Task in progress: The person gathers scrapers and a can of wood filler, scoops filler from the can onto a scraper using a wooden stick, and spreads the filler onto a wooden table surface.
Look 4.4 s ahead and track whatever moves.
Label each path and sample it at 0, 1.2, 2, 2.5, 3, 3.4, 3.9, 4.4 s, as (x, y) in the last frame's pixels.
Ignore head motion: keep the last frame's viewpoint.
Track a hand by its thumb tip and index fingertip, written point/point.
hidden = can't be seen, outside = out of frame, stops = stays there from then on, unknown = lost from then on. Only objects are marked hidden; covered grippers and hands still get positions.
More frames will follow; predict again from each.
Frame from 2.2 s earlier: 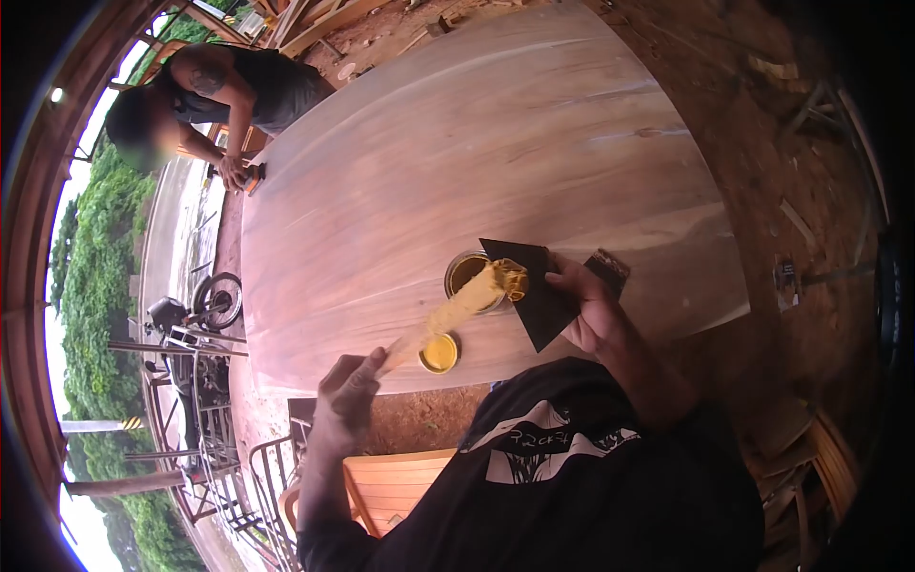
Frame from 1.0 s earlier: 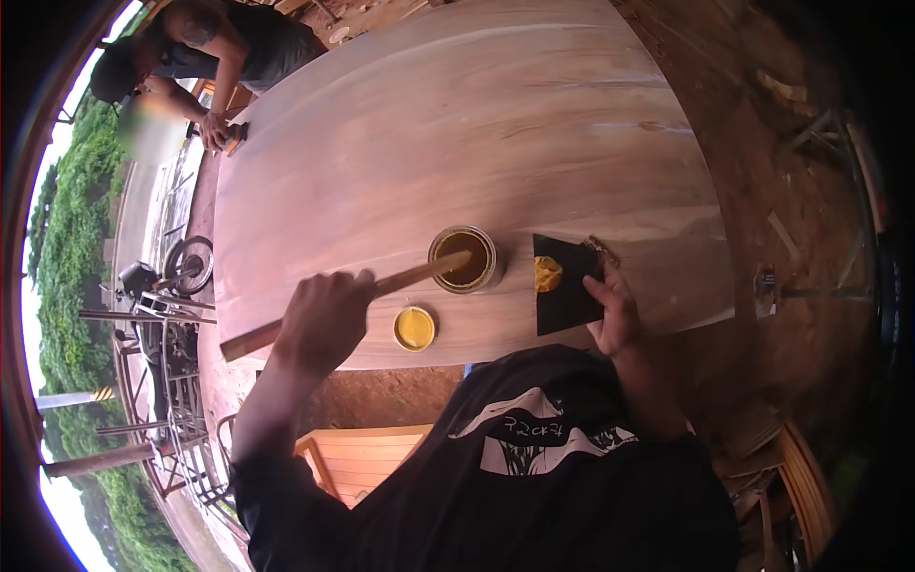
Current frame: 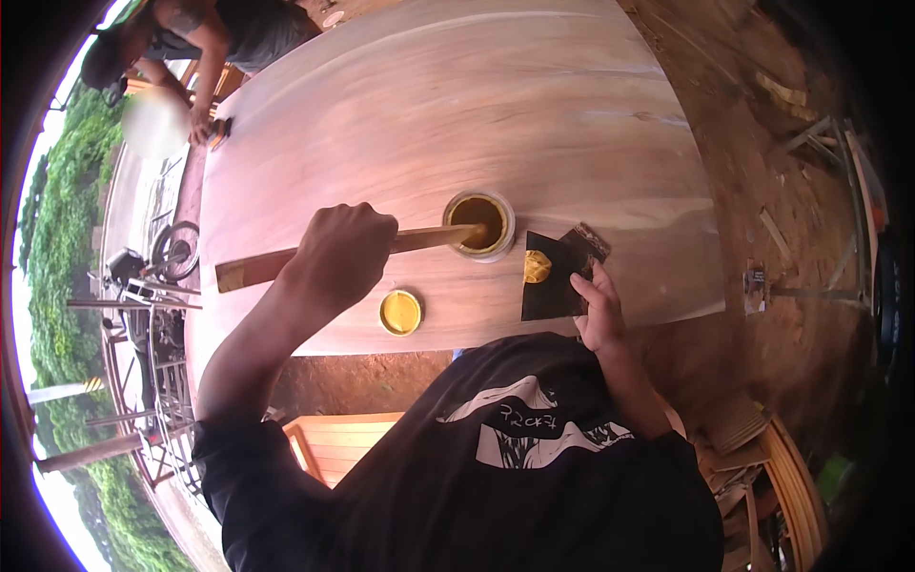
long wooden stick: (355, 250) (404, 276) (353, 285) (383, 274) (370, 270) (348, 279) (361, 278) (370, 307)
black scraper with a blob of yellow filler: (555, 277) (564, 257) (527, 203) (529, 223) (535, 258) (531, 263) (544, 258) (540, 264)
left hand: (384, 240)/(375, 245) (394, 292)/(396, 281) (334, 312)/(336, 291) (353, 305)/(364, 270) (341, 300)/(354, 271) (313, 309)/(327, 281) (318, 311)/(318, 283) (328, 330)/(344, 293)
right hand: (575, 275)/(568, 249) (583, 260)/(581, 236) (548, 198)/(550, 184) (551, 211)/(532, 190) (555, 239)/(529, 210) (559, 244)/(531, 214) (570, 245)/(554, 200) (570, 252)/(550, 207)

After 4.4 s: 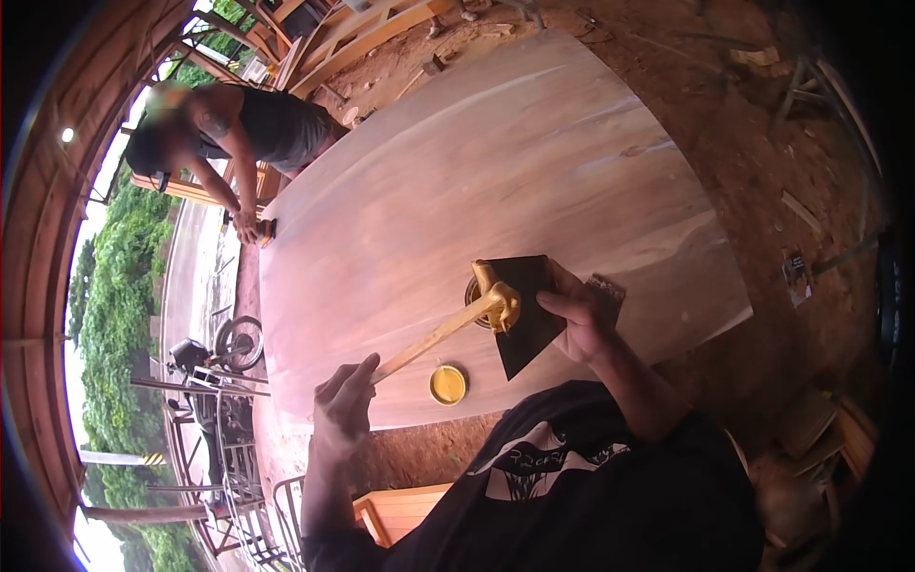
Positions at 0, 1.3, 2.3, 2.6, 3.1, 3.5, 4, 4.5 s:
long wooden stick: (396, 363) (382, 359) (370, 361) (361, 356) (329, 339) (319, 330) (385, 330) (375, 349)
black scraper with a blob of yellow filler: (519, 310) (524, 315) (528, 319) (527, 319) (532, 311) (529, 315) (536, 312) (537, 324)
left hand: (368, 384)/(373, 354) (356, 383)/(361, 357) (340, 372)/(349, 356) (317, 367)/(339, 350) (291, 340)/(338, 318) (305, 327)/(346, 302) (372, 361)/(378, 316) (358, 373)/(367, 339)
right hand: (539, 295)/(520, 263) (543, 300)/(517, 276) (547, 306)/(522, 282) (549, 306)/(536, 279) (556, 302)/(552, 272) (555, 305)/(547, 273) (563, 295)/(538, 274) (558, 309)/(537, 285)

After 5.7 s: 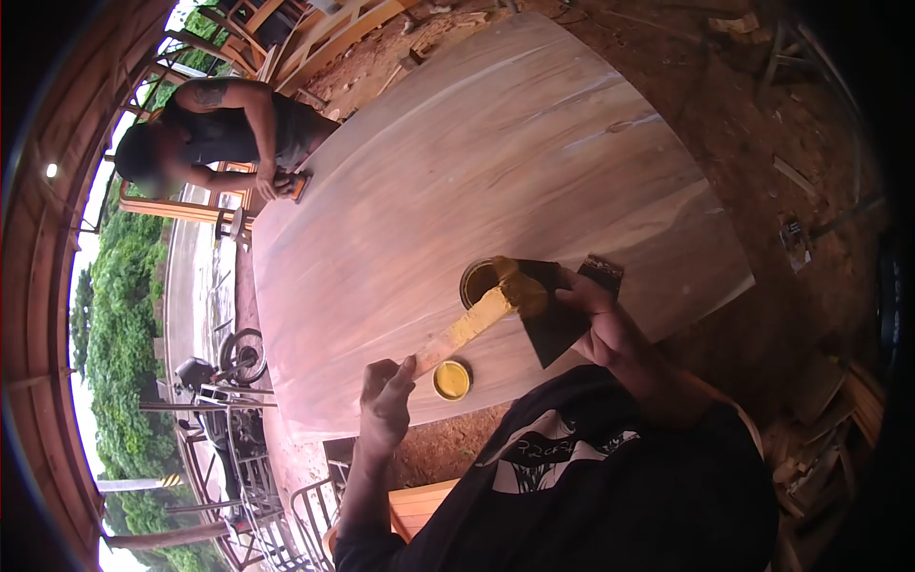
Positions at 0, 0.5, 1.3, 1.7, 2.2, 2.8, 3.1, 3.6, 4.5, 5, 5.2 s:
long wooden stick: (426, 359) (440, 364) (437, 360) (438, 378) (391, 371) (383, 360) (422, 353) (428, 389) (422, 378) (387, 375) (364, 375)
black scraper with a blob of yellow filler: (543, 307) (538, 305) (528, 304) (544, 318) (540, 313) (543, 319) (517, 323) (538, 319) (538, 329) stops
left hand: (409, 385)/(412, 357) (428, 379)/(430, 348) (418, 382)/(441, 380) (420, 390)/(431, 372) (385, 389)/(416, 378) (375, 372)/(410, 350) (409, 377)/(440, 373) (423, 401)/(424, 386) (411, 392)/(410, 373) (369, 384)/(379, 368) (360, 382)/(374, 362)
right hand: (561, 286)/(532, 271) (557, 283)/(527, 264) (546, 281)/(519, 264) (557, 296)/(528, 277) (560, 302)/(551, 261) (562, 313)/(550, 279) (534, 315)/(519, 283) (557, 304)/(538, 274) (557, 312)/(542, 280) (557, 314)/(548, 274) (553, 320)/(542, 280)

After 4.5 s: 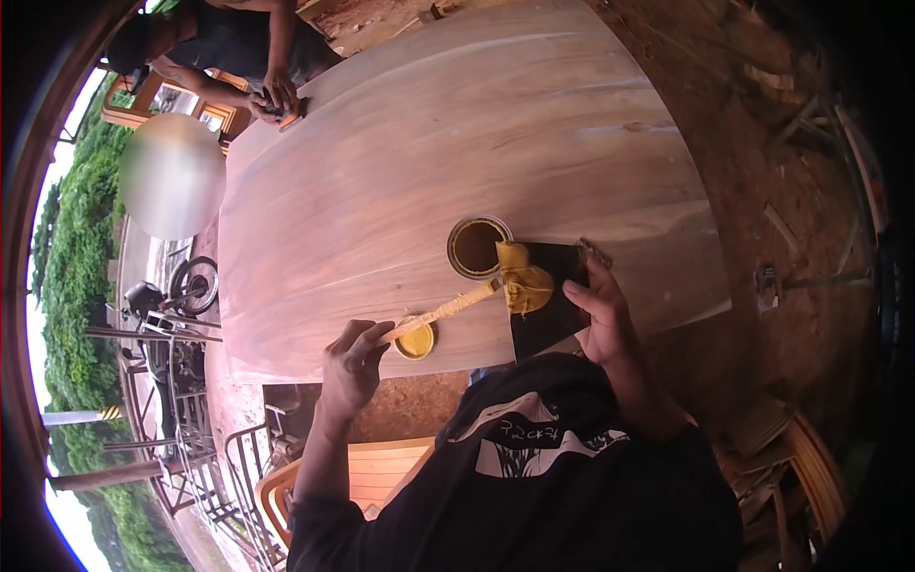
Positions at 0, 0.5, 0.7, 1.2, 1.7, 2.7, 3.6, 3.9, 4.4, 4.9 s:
long wooden stick: (400, 330) (369, 320) (343, 316) (406, 298) (420, 312) (382, 290) (492, 236) (495, 242) (476, 255) (361, 378)
black scraper with a blob of yellow filler: (545, 297) (542, 297) (539, 300) (554, 288) (541, 293) (586, 292) (621, 297) (639, 300) (649, 297) (638, 255)
metal can of wood filler: (479, 247) (479, 247) (479, 247) (479, 247) (479, 247) (479, 247) (479, 247) (479, 247) (478, 249) (397, 375)
round can lid with yellow inside: (415, 337) (415, 337) (415, 337) (415, 337) (415, 337) (418, 295) (499, 240) (489, 238) (468, 240) (378, 383)
left hand: (384, 344)/(389, 322) (344, 328)/(360, 311) (334, 324)/(355, 303) (387, 324)/(385, 289) (387, 319)/(393, 308) (417, 291)/(411, 282) (504, 267)/(489, 223) (498, 275)/(487, 231) (510, 277)/(481, 213) (409, 371)/(345, 348)
right hand: (570, 284)/(557, 248) (567, 286)/(562, 243) (561, 291)/(555, 248) (576, 278)/(557, 250) (561, 280)/(534, 252) (610, 298)/(612, 272) (641, 307)/(646, 285) (660, 307)/(664, 286) (667, 304)/(667, 285) (652, 258)/(642, 240)

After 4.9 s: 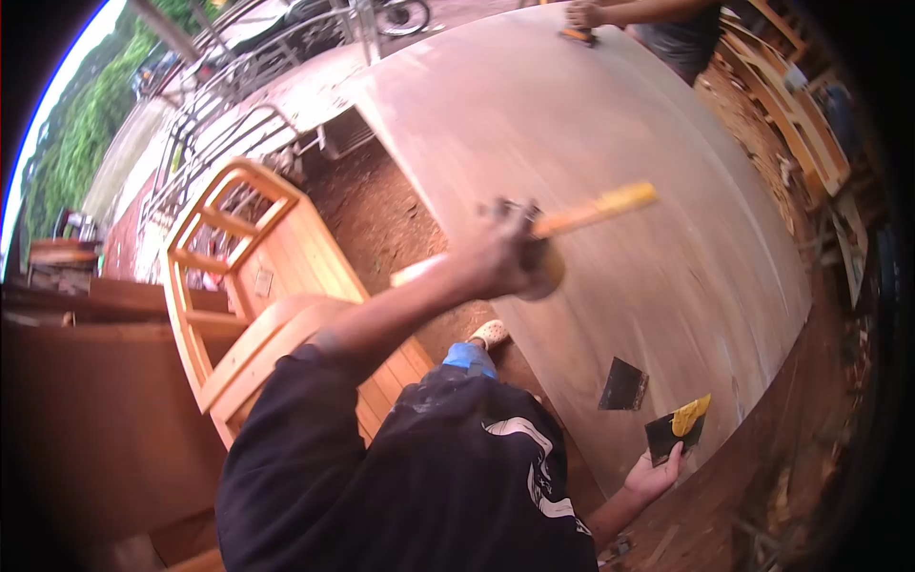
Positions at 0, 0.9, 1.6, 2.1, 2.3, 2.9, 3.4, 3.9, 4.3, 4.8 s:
long wooden stick: (529, 232) (308, 247) (310, 222) hidden hidden hidden hidden hidden hidden hidden
black scraper with a blob of yellow filler: (678, 432) (497, 228) (452, 238) (464, 312) (445, 389) (412, 405) (369, 420) (395, 432) (415, 402) (436, 338)
dark scraper with a crusty brown edge: (623, 386) (623, 386) (623, 386) (623, 386) (561, 300) hidden hidden (573, 372) (533, 281) (468, 225)
metal can of wood filler: (535, 267) (316, 262) (320, 224) hidden hidden hidden hidden hidden hidden hidden
round can lid with yellow inside: (523, 250) (311, 260) (325, 223) hidden hidden hidden hidden hidden hidden hidden
left hand: (534, 276)/(531, 199) (318, 256)/(296, 246) (360, 165)/(351, 157) (530, 260)/(567, 264) (548, 291)/(581, 312) (646, 342)/(655, 345) (637, 405)/(642, 406) (573, 361)/(565, 387) (520, 246)/(516, 253) (470, 221)/(473, 241)
right hand: (683, 445)/(688, 430) (492, 216)/(524, 208) (454, 241)/(480, 235) (452, 323)/(473, 338) (431, 397)/(441, 410) (399, 412)/(409, 425) (355, 428)/(361, 435) (381, 436)/(389, 442) (399, 407)/(408, 416) (419, 347)/(434, 366)

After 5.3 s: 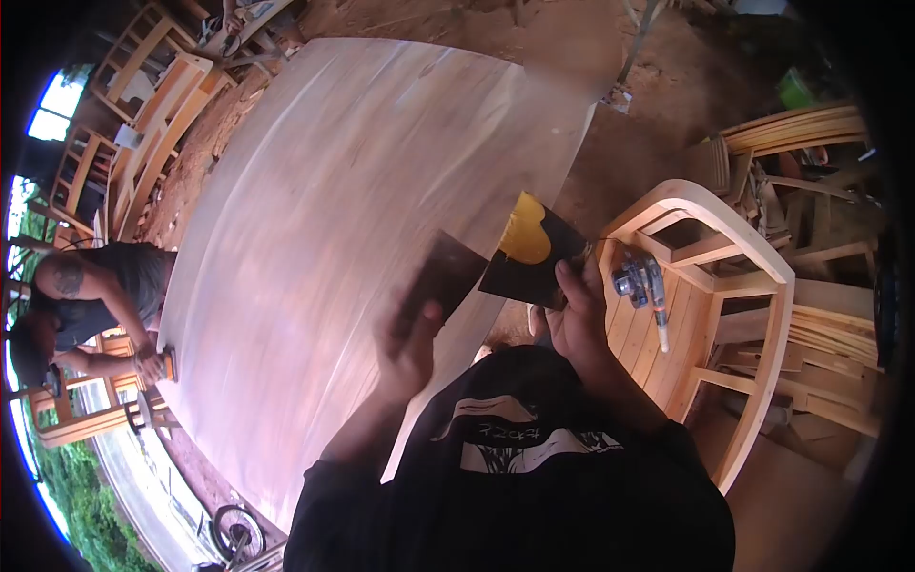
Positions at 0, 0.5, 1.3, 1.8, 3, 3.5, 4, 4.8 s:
black scraper with a blob of yellow filler: (535, 255) (561, 255) (656, 175) (655, 186) (664, 217) (660, 216) (639, 205) (651, 231)
dark scraper with a crusty brown edge: (440, 280) (637, 335) (636, 32) (642, 41) (658, 63) (660, 55) (616, 91) (661, 86)
left hand: (433, 305)/(433, 271) (474, 305)/(515, 288) (556, 78)/(577, 84) (565, 105)/(586, 107) (587, 128)/(599, 129) (582, 87)/(597, 91) (555, 148)/(575, 149) (578, 116)/(590, 132)
right hand: (565, 261)/(562, 236) (584, 261)/(586, 237) (669, 184)/(671, 180) (671, 189)/(669, 188) (679, 223)/(679, 220) (674, 224)/(676, 219) (655, 210)/(652, 208) (665, 240)/(662, 236)

